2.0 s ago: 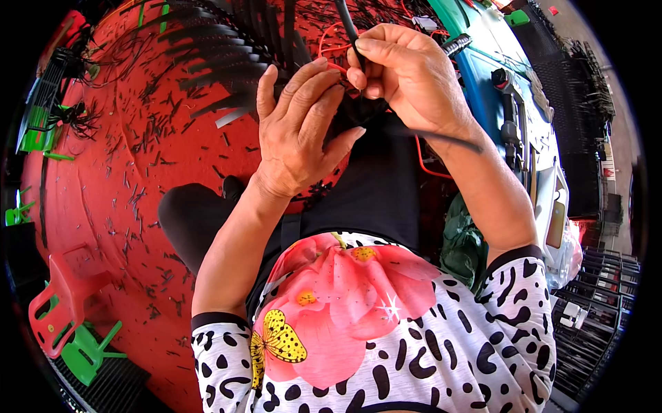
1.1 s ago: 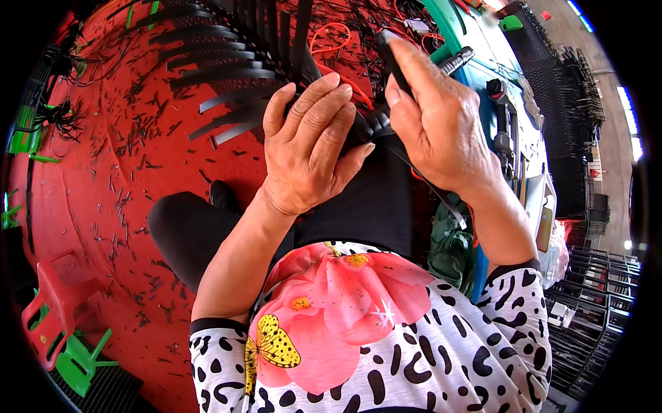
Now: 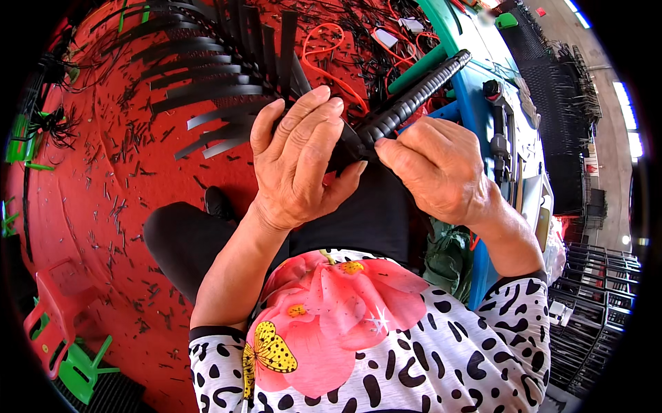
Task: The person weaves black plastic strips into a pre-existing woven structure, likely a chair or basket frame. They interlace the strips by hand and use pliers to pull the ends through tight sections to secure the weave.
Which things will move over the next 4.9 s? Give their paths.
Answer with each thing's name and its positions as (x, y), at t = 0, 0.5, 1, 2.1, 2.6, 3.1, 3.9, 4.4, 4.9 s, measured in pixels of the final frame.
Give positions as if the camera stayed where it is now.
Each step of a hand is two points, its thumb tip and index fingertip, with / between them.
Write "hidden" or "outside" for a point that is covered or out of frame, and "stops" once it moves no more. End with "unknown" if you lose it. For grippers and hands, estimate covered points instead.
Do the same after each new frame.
black woven plastic rattan frame: (341, 119) (342, 123) (340, 127) (317, 114) (325, 126) (330, 126) (330, 126) (342, 134) (340, 141)
left hand: (358, 154)/(338, 121) (358, 153)/(339, 119) (358, 154)/(342, 122) (346, 149)/(320, 98) (347, 148)/(324, 101) (345, 150)/(322, 98) (350, 148)/(317, 99) (356, 157)/(341, 114) (347, 159)/(334, 118)
right hand: (390, 169)/(388, 149) (397, 174)/(397, 156) (384, 174)/(385, 157) (333, 132)/(347, 116) (304, 30)/(316, 25) (313, 97)/(331, 93) (310, 93)/(326, 87) (368, 150)/(363, 125) (356, 162)/(361, 136)

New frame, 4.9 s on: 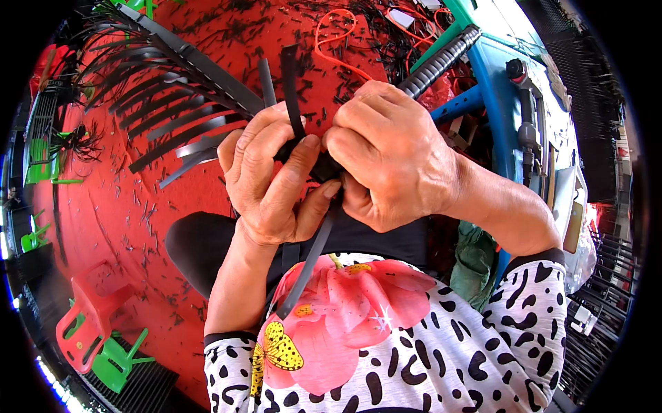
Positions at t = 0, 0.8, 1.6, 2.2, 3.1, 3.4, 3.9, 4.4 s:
black woven plastic rattan frame: (323, 160) (323, 152) (324, 151) (336, 157) (345, 151) (348, 150) (343, 155) (339, 157)
left hand: (334, 178)/(311, 137) (335, 165)/(315, 136) (339, 168)/(314, 125) (334, 176)/(321, 132) (342, 182)/(322, 126) (344, 183)/(322, 130) (347, 174)/(320, 129) (355, 173)/(317, 133)
right hand: (345, 179)/(345, 153) (347, 188)/(352, 140) (331, 186)/(340, 138) (352, 192)/(358, 140) (360, 150)/(362, 138) (377, 176)/(358, 141) (368, 175)/(359, 141) (364, 160)/(365, 144)

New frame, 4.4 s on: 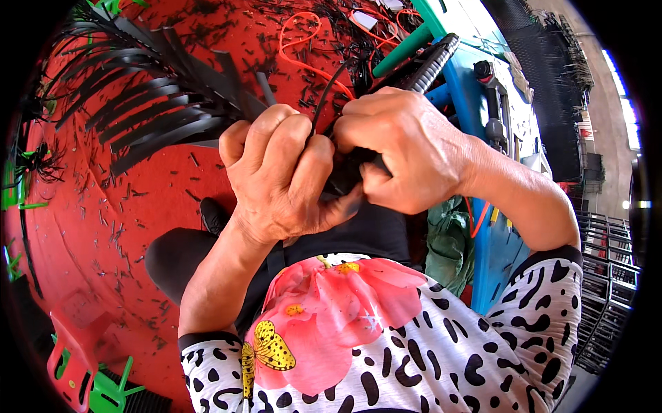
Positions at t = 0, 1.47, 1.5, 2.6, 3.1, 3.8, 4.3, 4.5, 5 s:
black woven plastic rattan frame: (341, 165) (321, 165) (321, 164) (313, 162) (328, 162) (323, 150) (318, 153) (322, 160) (331, 165)
left hand: (357, 180)/(323, 143) (319, 181)/(314, 138) (320, 181)/(313, 139) (290, 199)/(257, 167) (314, 248)/(328, 246) (309, 253)/(321, 251) (339, 258)/(357, 250) (344, 265)/(358, 253) (302, 182)/(346, 156)
right hand: (365, 167)/(365, 151) (336, 172)/(347, 156) (335, 171)/(346, 155) (316, 174)/(339, 152) (299, 172)/(321, 149) (278, 160)/(294, 142) (286, 160)/(309, 140) (298, 164)/(322, 144) (297, 177)/(292, 162)

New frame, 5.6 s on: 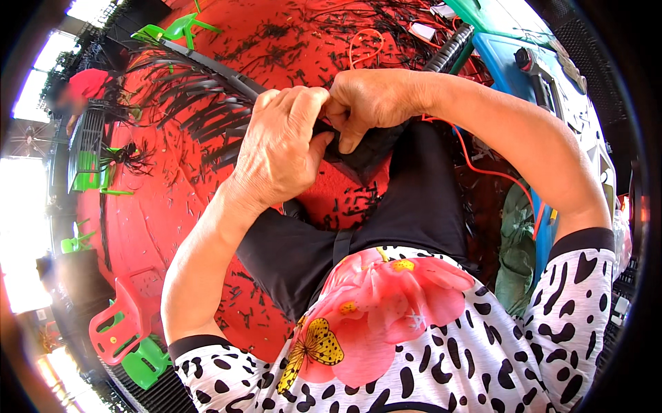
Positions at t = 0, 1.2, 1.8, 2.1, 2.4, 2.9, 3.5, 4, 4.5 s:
black woven plastic rattan frame: (346, 150) (365, 140) (374, 136) (371, 140) (366, 137) (369, 133) (370, 127) (378, 127) (352, 127)
left hand: (319, 136)/(328, 100) (345, 155)/(352, 145) (348, 156)/(366, 138) (346, 156)/(364, 131) (345, 155)/(354, 127) (349, 151)/(350, 123) (347, 150)/(345, 122) (351, 149)/(348, 117) (343, 150)/(335, 108)
right hand: (344, 157)/(360, 137) (353, 151)/(351, 141) (345, 133)/(347, 124) (367, 120)/(369, 84) (366, 157)/(373, 105) (396, 133)/(401, 105) (421, 122)/(427, 107) (432, 104)/(438, 90) (333, 143)/(355, 108)

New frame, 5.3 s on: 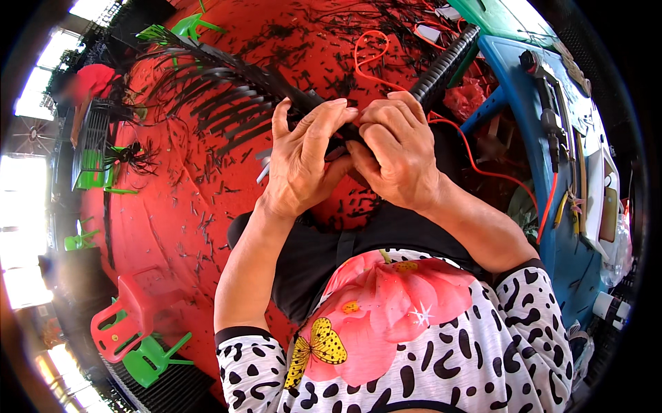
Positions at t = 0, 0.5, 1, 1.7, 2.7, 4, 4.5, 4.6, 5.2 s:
black woven plastic rattan frame: (346, 132) (345, 133) (346, 136) (340, 122) (352, 135) (362, 139) (363, 139) (364, 140) (407, 154)
left hand: (351, 153)/(347, 107) (350, 149)/(341, 106) (345, 150)/(351, 110) (322, 114)/(330, 101) (328, 122)/(320, 113) (332, 128)/(321, 116) (335, 129)/(320, 114) (338, 130)/(322, 114) (378, 144)/(365, 128)
right hand: (354, 144)/(364, 139) (356, 139)/(362, 131) (353, 141)/(359, 137) (351, 141)/(354, 130) (357, 148)/(369, 122) (360, 171)/(370, 109) (364, 176)/(367, 117) (371, 178)/(368, 119) (427, 178)/(425, 142)

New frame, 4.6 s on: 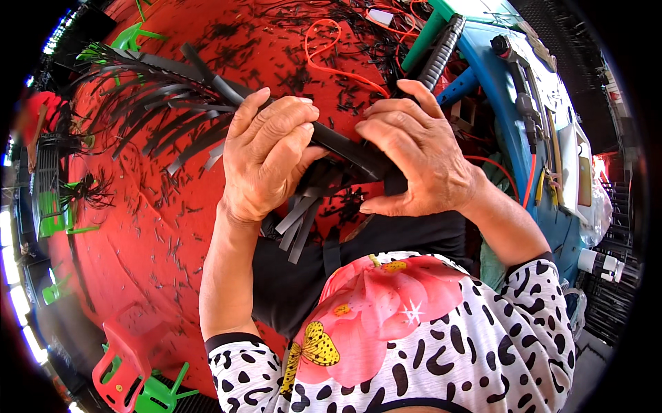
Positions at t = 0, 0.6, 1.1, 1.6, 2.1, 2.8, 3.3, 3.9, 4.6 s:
black woven plastic rattan frame: (360, 155) (408, 165) (440, 164) (439, 167) (440, 168) (442, 168) (440, 168) (442, 168) (460, 172)
left hand: (326, 145)/(307, 129) (377, 159)/(363, 144) (406, 177)/(399, 160) (393, 163)/(388, 160) (391, 161)/(403, 149) (409, 166)/(431, 152) (400, 157)/(415, 151) (406, 161)/(417, 154) (439, 159)/(441, 95)
right hand: (367, 194)/(365, 131) (425, 185)/(424, 150) (453, 177)/(475, 151) (444, 181)/(459, 165) (454, 183)/(461, 173) (453, 187)/(467, 174) (457, 182)/(466, 158) (455, 176)/(452, 167) (457, 168)/(461, 146)

